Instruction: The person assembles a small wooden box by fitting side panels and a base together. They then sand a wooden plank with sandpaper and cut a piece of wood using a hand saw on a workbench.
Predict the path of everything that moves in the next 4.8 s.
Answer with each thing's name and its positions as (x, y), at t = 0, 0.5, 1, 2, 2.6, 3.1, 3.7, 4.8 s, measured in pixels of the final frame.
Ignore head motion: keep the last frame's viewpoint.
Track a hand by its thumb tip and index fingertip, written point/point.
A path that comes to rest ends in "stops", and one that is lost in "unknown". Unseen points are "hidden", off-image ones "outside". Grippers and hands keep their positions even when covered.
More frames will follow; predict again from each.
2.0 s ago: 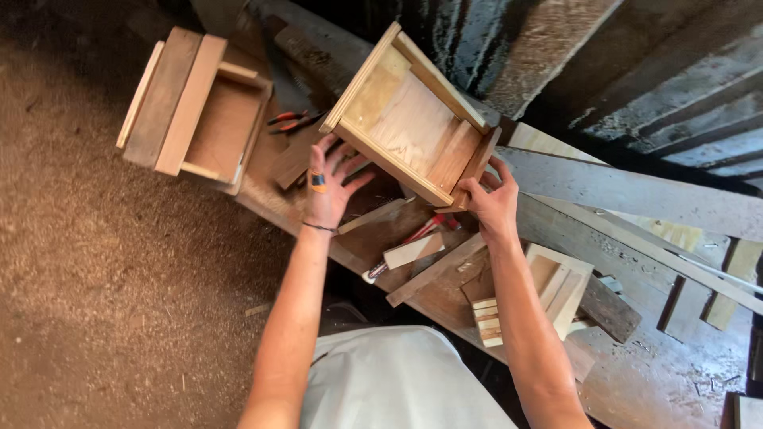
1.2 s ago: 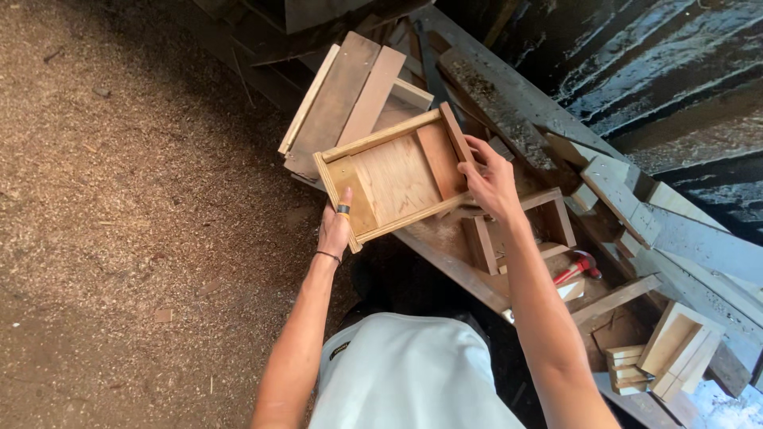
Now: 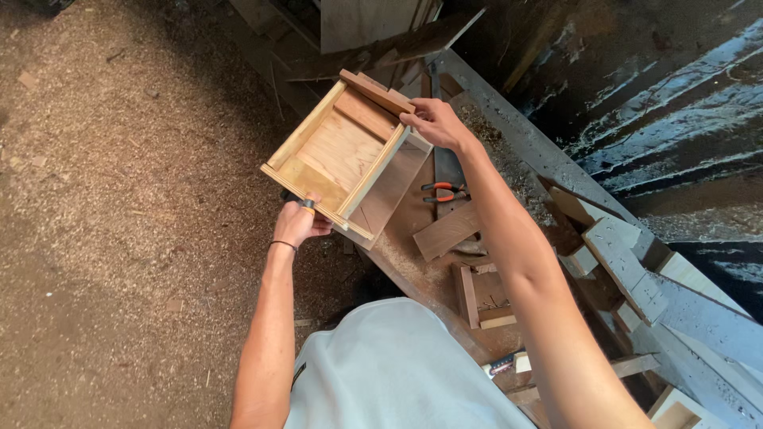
light plywood drawer box: (342, 153) (348, 154) (360, 157) (371, 142) (377, 135) (387, 139) (392, 136) (387, 133)
left hand: (315, 195)/(324, 209) (328, 199)/(324, 222) (300, 186)/(277, 177) (299, 177)/(305, 160) (305, 166)/(310, 156) (356, 142)/(353, 114) (350, 141)/(355, 108) (346, 136)/(354, 104)
right hand: (404, 115)/(404, 113) (407, 119)/(403, 111) (417, 123)/(415, 113) (364, 224)/(385, 202) (375, 218)/(389, 201) (408, 155)/(425, 152) (414, 155)/(418, 148) (414, 154)/(418, 153)

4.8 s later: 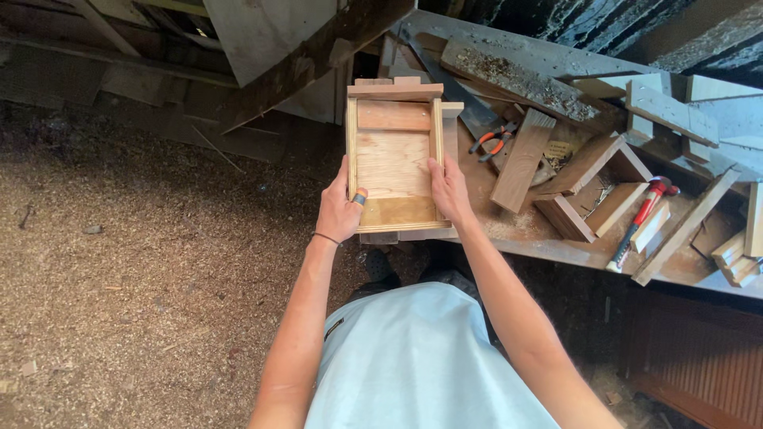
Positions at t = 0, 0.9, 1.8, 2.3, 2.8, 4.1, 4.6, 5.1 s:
light plywood drawer box: (395, 157) (386, 146) (399, 142) (405, 157) (409, 166) (384, 164) (413, 156) (568, 149)
left hand: (362, 188)/(346, 152) (358, 187)/(352, 150) (366, 180)/(358, 155) (374, 185)/(366, 164) (371, 186)/(359, 169) (369, 192)/(356, 158) (421, 166)/(414, 134) (569, 127)/(567, 129)
right hand: (432, 160)/(430, 155) (441, 150)/(447, 123) (468, 169)/(490, 116) (445, 170)/(453, 144) (443, 175)/(451, 149) (434, 178)/(446, 158) (487, 167)/(496, 149) (681, 179)/(673, 171)

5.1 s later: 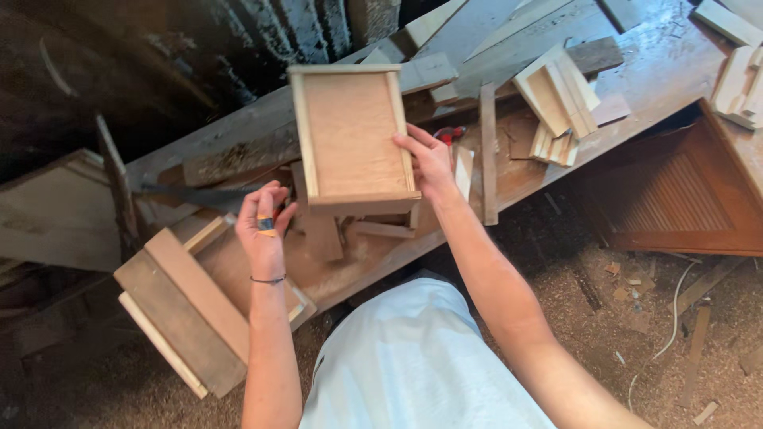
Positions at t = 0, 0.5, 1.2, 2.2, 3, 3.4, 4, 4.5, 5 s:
light plywood drawer box: (353, 137) (421, 72) (406, 80) stops
narrow weathered wooden strip: (489, 153) (489, 153) (500, 136) (336, 179) (207, 326) (198, 327) (203, 321) (202, 318) (229, 288)
left hand: (265, 194)/(273, 188) (403, 105)/(381, 94) (433, 108)/(430, 104) (358, 235)/(339, 225) (231, 405)/(219, 400) (224, 399)/(208, 394) (227, 389)/(206, 389) (228, 384)/(207, 385) (250, 318)/(230, 305)
right hand: (397, 140)/(399, 124) (466, 69)/(475, 69) (505, 127)/(515, 125) (336, 196)/(321, 181) (209, 333)/(208, 296) (199, 333)/(199, 298) (201, 329)/(204, 298) (200, 328)/(205, 293) (222, 302)/(231, 267)

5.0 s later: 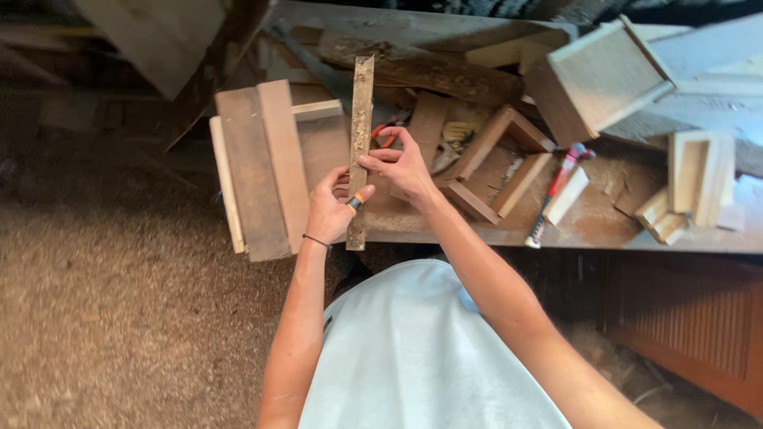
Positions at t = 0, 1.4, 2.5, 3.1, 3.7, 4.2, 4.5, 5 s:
narrow weathered wooden strip: (360, 153) (426, 151) (432, 144) (447, 135) (395, 124) (379, 128) (378, 138) (367, 152)
small dark wooden nail tray: (498, 164) (523, 170) (538, 178) (530, 167) (526, 185) (593, 194) (576, 198) (576, 198)
left hand: (374, 188)/(359, 167) (422, 169)/(416, 170) (439, 175)/(429, 169) (455, 165)/(446, 164) (414, 161)/(402, 155) (402, 155)/(388, 149) (401, 162)/(387, 155) (389, 172)/(376, 165)
right hand: (361, 159)/(378, 135) (472, 196)/(499, 182) (510, 202)/(523, 181) (503, 201)/(512, 175) (507, 227)/(505, 200) (566, 232)/(568, 211) (530, 213)/(549, 177) (412, 101)/(412, 92)

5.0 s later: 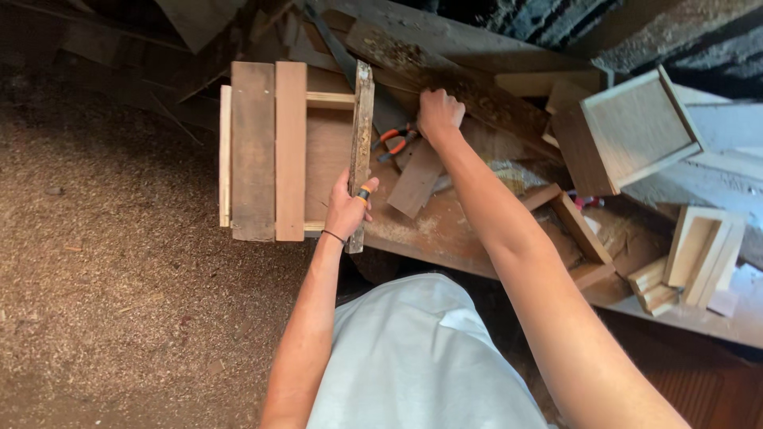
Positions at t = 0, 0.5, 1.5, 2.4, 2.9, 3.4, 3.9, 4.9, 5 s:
narrow weathered wooden strip: (360, 155) (342, 161) (301, 157) (542, 193) (619, 200) (625, 185) (636, 200) (655, 216) (654, 217)
small piece of brown sandpaper: hidden hidden (329, 159) (567, 233) (611, 212) (608, 186) (634, 188) (713, 219) (664, 210)
left hand: (377, 181)/(367, 169) (349, 176)/(355, 178) (299, 196)/(283, 159) (506, 220)/(519, 189) (584, 218)/(599, 182) (567, 221)/(577, 169) (578, 217)/(582, 192) (596, 229)/(598, 199) (598, 230)/(599, 197)
right hand: (424, 111)/(426, 102) (419, 100)/(420, 85) (333, 161)/(333, 149) (565, 252)/(579, 237) (597, 231)/(614, 215) (599, 231)/(618, 196) (630, 228)/(642, 194) (676, 247)/(684, 217) (672, 248)/(684, 215)

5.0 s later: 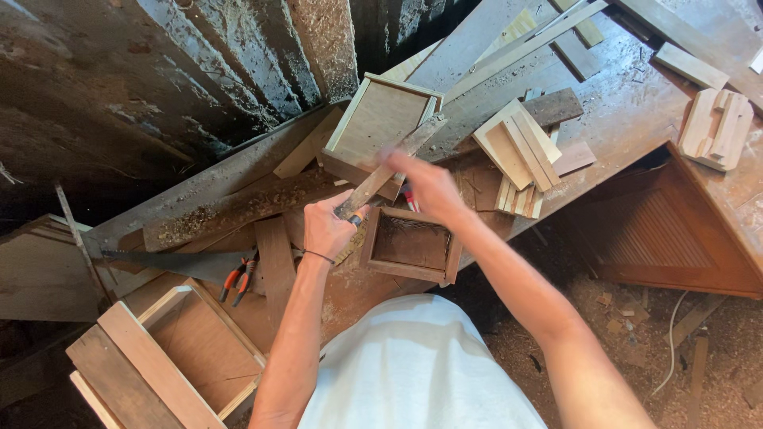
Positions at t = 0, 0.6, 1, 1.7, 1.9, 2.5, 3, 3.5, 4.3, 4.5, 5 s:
small piece of brown sandpaper: (389, 157) (409, 140) (400, 157) (386, 168) (437, 131) (403, 151) (428, 137) (361, 184) (384, 176) (381, 173) (390, 169)
right hand: (424, 169)/(400, 149) (433, 169)/(408, 147) (431, 178)/(402, 157) (434, 174)/(409, 155) (445, 161)/(422, 143) (434, 162)/(416, 142) (434, 169)/(414, 144) (407, 191)/(382, 173) (415, 201)/(390, 174) (418, 204)/(394, 179) (415, 192)/(395, 169)

